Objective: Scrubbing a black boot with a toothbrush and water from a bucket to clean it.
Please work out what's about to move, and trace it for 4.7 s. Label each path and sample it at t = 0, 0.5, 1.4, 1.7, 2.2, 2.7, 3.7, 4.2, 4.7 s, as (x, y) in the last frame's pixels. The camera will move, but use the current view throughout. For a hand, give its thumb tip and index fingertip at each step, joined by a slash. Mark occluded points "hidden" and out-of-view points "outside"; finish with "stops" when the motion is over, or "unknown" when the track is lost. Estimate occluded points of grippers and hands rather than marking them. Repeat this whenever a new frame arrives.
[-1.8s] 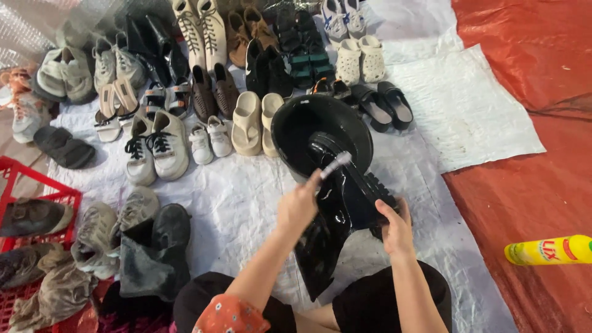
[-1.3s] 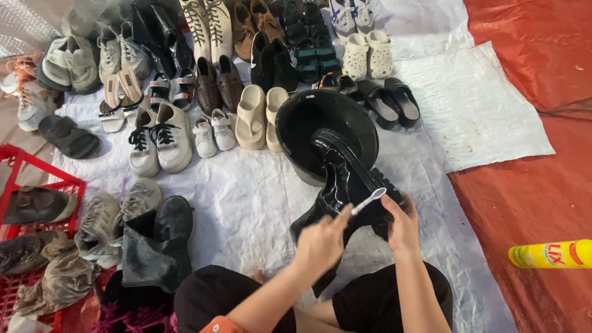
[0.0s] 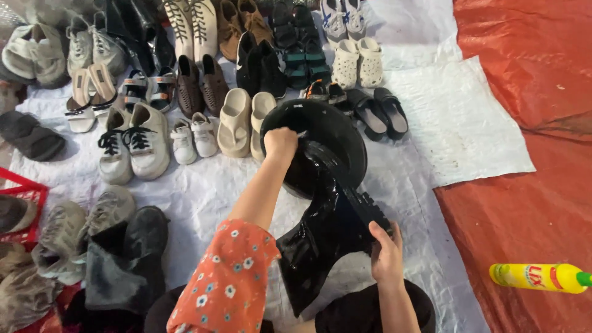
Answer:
tall glossy black boot: (327, 219) (326, 225) (326, 224) (333, 210) (331, 215) (325, 223) (357, 219) (352, 226) (356, 212)
white and purple toothbrush: (300, 135) (286, 167) (290, 167) (351, 202) (362, 218) (298, 149) (285, 136) (318, 136) (371, 211)
left hand: (285, 140)/(285, 145) (273, 185)/(274, 172) (273, 200)/(278, 177) (324, 236)/(337, 212) (335, 246)/(347, 225) (285, 171)/(290, 158) (270, 166)/(271, 146) (312, 166)/(311, 144) (350, 242)/(361, 220)
right hand: (376, 228)/(377, 215) (369, 209)/(395, 212) (375, 212)/(379, 205) (370, 209)/(379, 204) (372, 210)/(375, 210) (377, 215)/(373, 206) (394, 212)/(416, 198) (389, 204)/(399, 199) (402, 201)/(404, 205)

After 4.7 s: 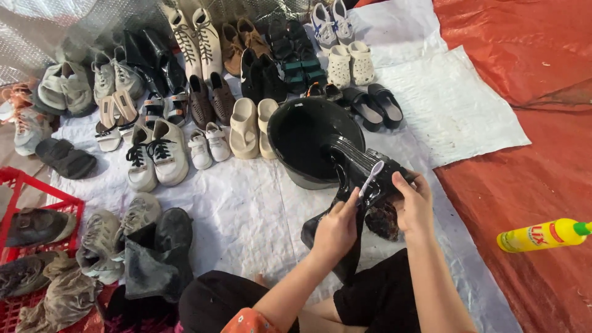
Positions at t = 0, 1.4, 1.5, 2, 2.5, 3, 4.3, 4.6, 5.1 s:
tall glossy black boot: (356, 185) (355, 189) (355, 194) (351, 198) (361, 180) (346, 182) (346, 193) (331, 195) (323, 186)
white and purple toothbrush: (369, 179) (375, 189) (350, 170) (330, 155) (340, 144) (324, 127) (310, 143) (294, 159) (315, 153)
left hand: (353, 211)/(361, 188) (351, 217)/(363, 191) (336, 200)/(344, 179) (322, 187)/(324, 164) (387, 202)/(354, 151) (324, 164)/(334, 160) (294, 159)/(294, 150) (283, 181)/(283, 169) (303, 176)/(309, 168)
right hand: (395, 168)/(399, 173) (392, 180)/(395, 180) (391, 180)/(395, 181) (386, 182)/(391, 180) (394, 171)/(386, 163) (365, 173)/(383, 138) (377, 203)/(369, 153) (364, 203)/(356, 153) (348, 178)/(344, 142)

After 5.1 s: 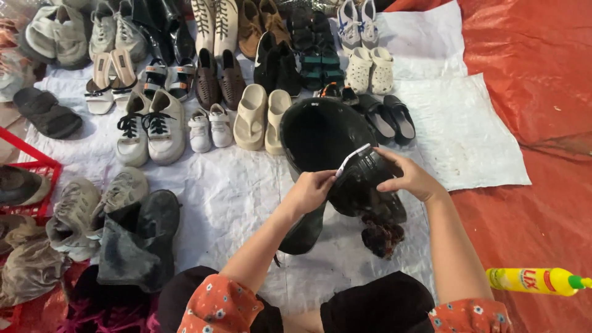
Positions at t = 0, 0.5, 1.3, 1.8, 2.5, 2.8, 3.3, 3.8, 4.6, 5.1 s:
tall glossy black boot: (347, 192) (348, 193) (352, 190) (347, 190) (348, 189) (350, 185) (346, 186) (348, 176) (354, 182) (345, 186)
white and purple toothbrush: (350, 159) (351, 162) (343, 163) (335, 131) (328, 127) (333, 125) (379, 184) (372, 176) (360, 166) (242, 199)
left hand: (333, 180)/(339, 172) (329, 184)/(336, 164) (328, 190)/(332, 168) (350, 161)/(327, 137) (339, 144)/(328, 152) (330, 145)/(330, 150) (359, 213)/(367, 190) (348, 206)/(362, 182) (337, 186)/(346, 168) (250, 219)/(255, 215)
right hand: (377, 191)/(376, 151) (376, 178)/(370, 149) (370, 167)/(364, 148) (358, 174)/(368, 138) (449, 206)/(430, 194) (423, 203)/(420, 201) (423, 194)/(422, 202) (422, 191)/(424, 198) (429, 192)/(429, 198) (426, 194)/(426, 195)

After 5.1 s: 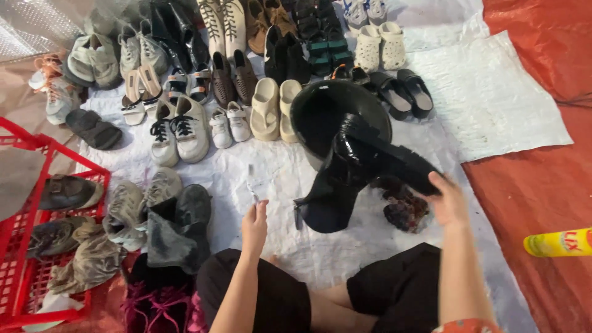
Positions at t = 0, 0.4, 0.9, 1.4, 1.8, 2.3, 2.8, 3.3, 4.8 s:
tall glossy black boot: (350, 168) (354, 174) (351, 171) (343, 204) (349, 201) (273, 211) (261, 209) (279, 213) (297, 215)
white and purple toothbrush: (253, 187) (241, 183) (244, 183) (277, 188) (229, 193) (150, 171) (187, 152) (284, 212) (238, 208)
left hand: (261, 204)/(266, 202) (254, 200)/(261, 199) (257, 203)/(260, 193) (289, 212)/(290, 197) (245, 217)/(247, 210) (163, 191)/(164, 193) (186, 174)/(187, 169) (289, 231)/(290, 238) (241, 232)/(238, 213)
right hand: (429, 168)/(431, 170) (415, 188)/(414, 191) (411, 197)/(424, 155) (407, 251)/(436, 180) (431, 249)/(452, 191) (344, 254)/(342, 232) (332, 252)/(329, 243) (325, 245)/(344, 244) (331, 241)/(350, 245)

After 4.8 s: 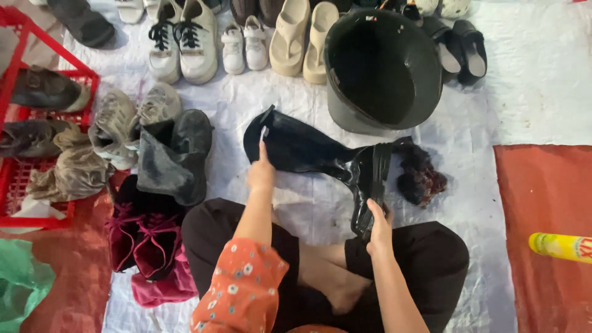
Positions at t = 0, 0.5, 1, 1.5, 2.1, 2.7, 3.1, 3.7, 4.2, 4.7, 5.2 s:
tall glossy black boot: (331, 159) (333, 158) (334, 159) (332, 161) (329, 160) (329, 157) (338, 155) (347, 155) (352, 161) (324, 154) (325, 154)
white and purple toothbrush: (263, 137) (281, 132) (268, 128) (256, 144) (272, 131) (238, 134) (376, 70) (376, 88) (369, 106) (316, 171) (314, 172)
left hand: (263, 164)/(262, 142) (277, 153)/(280, 135) (267, 156)/(266, 133) (255, 175)/(254, 147) (265, 158)/(268, 135) (246, 145)/(237, 135) (356, 84)/(360, 74) (344, 120)/(362, 90) (339, 139)/(356, 111) (301, 194)/(313, 171) (296, 193)/(307, 173)
right hand: (366, 196)/(382, 200) (368, 193)/(385, 201) (368, 192)/(384, 202) (376, 202)/(378, 206) (379, 208)/(372, 207) (375, 204)/(370, 205) (372, 205)/(363, 201) (378, 200)/(375, 199) (375, 200)/(374, 198) (354, 196)/(376, 200) (352, 197)/(376, 201)

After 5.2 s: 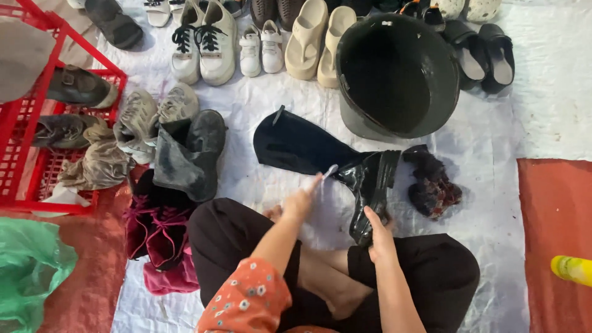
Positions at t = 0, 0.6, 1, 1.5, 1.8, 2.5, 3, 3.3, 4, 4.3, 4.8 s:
tall glossy black boot: (339, 158) (339, 161) (336, 160) (336, 161) (334, 157) (333, 157) (331, 160) (337, 162) (335, 163) (330, 159) (327, 162)
white and purple toothbrush: (327, 175) (306, 158) (337, 178) (230, 132) (338, 168) (337, 165) (352, 174) (366, 183) (348, 187) (294, 164) (256, 155)
left hand: (308, 195)/(320, 176) (300, 155)/(299, 177) (321, 199)/(333, 178) (231, 154)/(228, 132) (322, 196)/(330, 171) (319, 186)/(332, 165) (334, 191)/(347, 175) (339, 193)/(356, 180) (326, 210)/(340, 189) (295, 191)/(291, 169) (256, 186)/(256, 169)
right hand: (362, 204)/(387, 210) (361, 205)/(387, 211) (362, 208)/(384, 214) (365, 202)/(385, 208) (358, 204)/(392, 212) (358, 204)/(387, 213) (356, 209)/(388, 217) (359, 202)/(376, 212) (349, 209)/(386, 216) (353, 210)/(381, 214) (356, 206)/(371, 215)

